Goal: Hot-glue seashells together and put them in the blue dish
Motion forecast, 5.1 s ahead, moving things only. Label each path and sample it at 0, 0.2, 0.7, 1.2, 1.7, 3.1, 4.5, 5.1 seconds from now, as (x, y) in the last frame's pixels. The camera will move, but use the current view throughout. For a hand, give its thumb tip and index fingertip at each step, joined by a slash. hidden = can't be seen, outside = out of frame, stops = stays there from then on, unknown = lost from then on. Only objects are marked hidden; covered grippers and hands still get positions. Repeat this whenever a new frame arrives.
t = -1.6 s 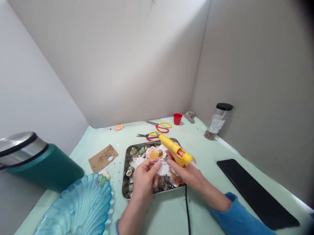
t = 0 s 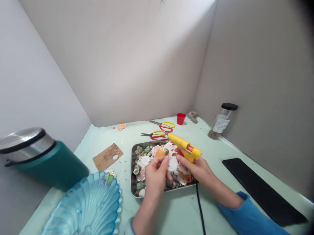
yellow hot glue gun: (185, 148) (186, 150) (182, 158) stops
white scallop shell piece: (172, 164) (165, 159) (160, 157) (161, 158) (161, 158) (159, 156) (162, 157) (162, 157)
left hand: (170, 155)/(170, 159) (162, 152)/(162, 155) (157, 150)/(157, 153) (158, 151)/(155, 156) (158, 152)/(156, 155) (156, 150)/(154, 153) (161, 153)/(157, 153) (162, 152)/(157, 152)
right hand: (176, 155)/(176, 152) (177, 160)/(176, 158) (179, 167)/(179, 167) (179, 168)/(182, 170) (179, 168)/(183, 170) (179, 166)/(181, 167) (179, 169)/(184, 169) (179, 169)/(184, 169)

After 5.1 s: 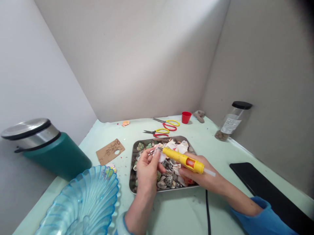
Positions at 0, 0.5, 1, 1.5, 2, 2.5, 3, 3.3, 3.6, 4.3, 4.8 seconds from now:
left hand: (162, 150)/(158, 149) (161, 150)/(158, 154) (159, 150)/(157, 152) (159, 149)/(156, 153) (158, 150)/(156, 152) (157, 149)/(154, 152) (156, 150)/(153, 152) stops

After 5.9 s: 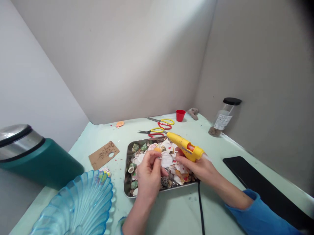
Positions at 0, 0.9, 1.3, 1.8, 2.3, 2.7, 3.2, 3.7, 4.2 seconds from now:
yellow hot glue gun: (186, 147) (188, 146) (189, 147) (187, 150) (187, 151) (184, 149) (184, 158) (179, 159) (179, 158)
white scallop shell piece: (166, 160) (171, 161) (171, 163) (171, 165) (170, 165) (171, 164) (157, 156) stops
left hand: (161, 157)/(161, 157) (171, 159)/(168, 156) (172, 161)/(171, 159) (170, 158)/(169, 162) (171, 158)/(166, 163) (172, 160)/(169, 161) (155, 150)/(153, 152) (156, 151)/(155, 152) (156, 153)/(155, 151)
right hand: (176, 156)/(176, 155) (178, 155)/(179, 154) (178, 156)/(178, 155) (177, 158)/(178, 156) (176, 160)/(179, 160) (176, 157)/(177, 157) (175, 167)/(176, 165) (173, 169)/(177, 168) (173, 167)/(178, 167)

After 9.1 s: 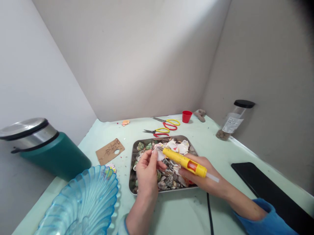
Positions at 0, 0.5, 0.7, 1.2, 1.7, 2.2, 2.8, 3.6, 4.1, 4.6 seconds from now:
yellow hot glue gun: (185, 162) (185, 162) (185, 162) (185, 161) (191, 151) (193, 151) (194, 151) (194, 151) (184, 160) (185, 160)
white scallop shell piece: (160, 155) (161, 156) (159, 155) (158, 154) (169, 159) (176, 164) (176, 166) (167, 158) (162, 155) (162, 155)
left hand: (159, 149)/(158, 152) (160, 150)/(160, 154) (158, 149)/(157, 153) (155, 149)/(155, 153) (167, 152)/(166, 158) (178, 158)/(174, 162) (177, 158)/(175, 164) (165, 152)/(166, 157) (161, 151)/(158, 153) (160, 151)/(157, 153)
right hand: (179, 171)/(183, 170) (179, 171)/(184, 171) (179, 171)/(184, 171) (179, 170)/(184, 170) (181, 161)/(183, 160) (183, 159)/(182, 157) (183, 160)/(182, 158) (182, 160)/(182, 157) (180, 170)/(185, 171) (180, 170)/(184, 170)

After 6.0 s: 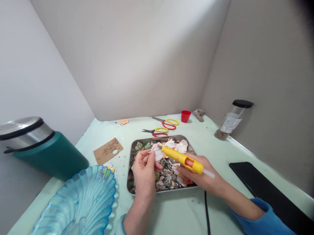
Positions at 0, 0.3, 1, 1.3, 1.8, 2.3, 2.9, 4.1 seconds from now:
yellow hot glue gun: (183, 160) (183, 160) (190, 153) (190, 153) (190, 152) (190, 152) (188, 154) (190, 151)
white scallop shell piece: (158, 153) (157, 154) (160, 155) (160, 155) (160, 156) (162, 157) (164, 158) (161, 155)
right hand: (178, 167)/(184, 169) (178, 167)/(184, 170) (184, 166)/(181, 165) (185, 167)/(182, 166) (185, 167)/(182, 165) (183, 165)/(181, 164) (180, 166)/(179, 165) (182, 163)/(180, 162)

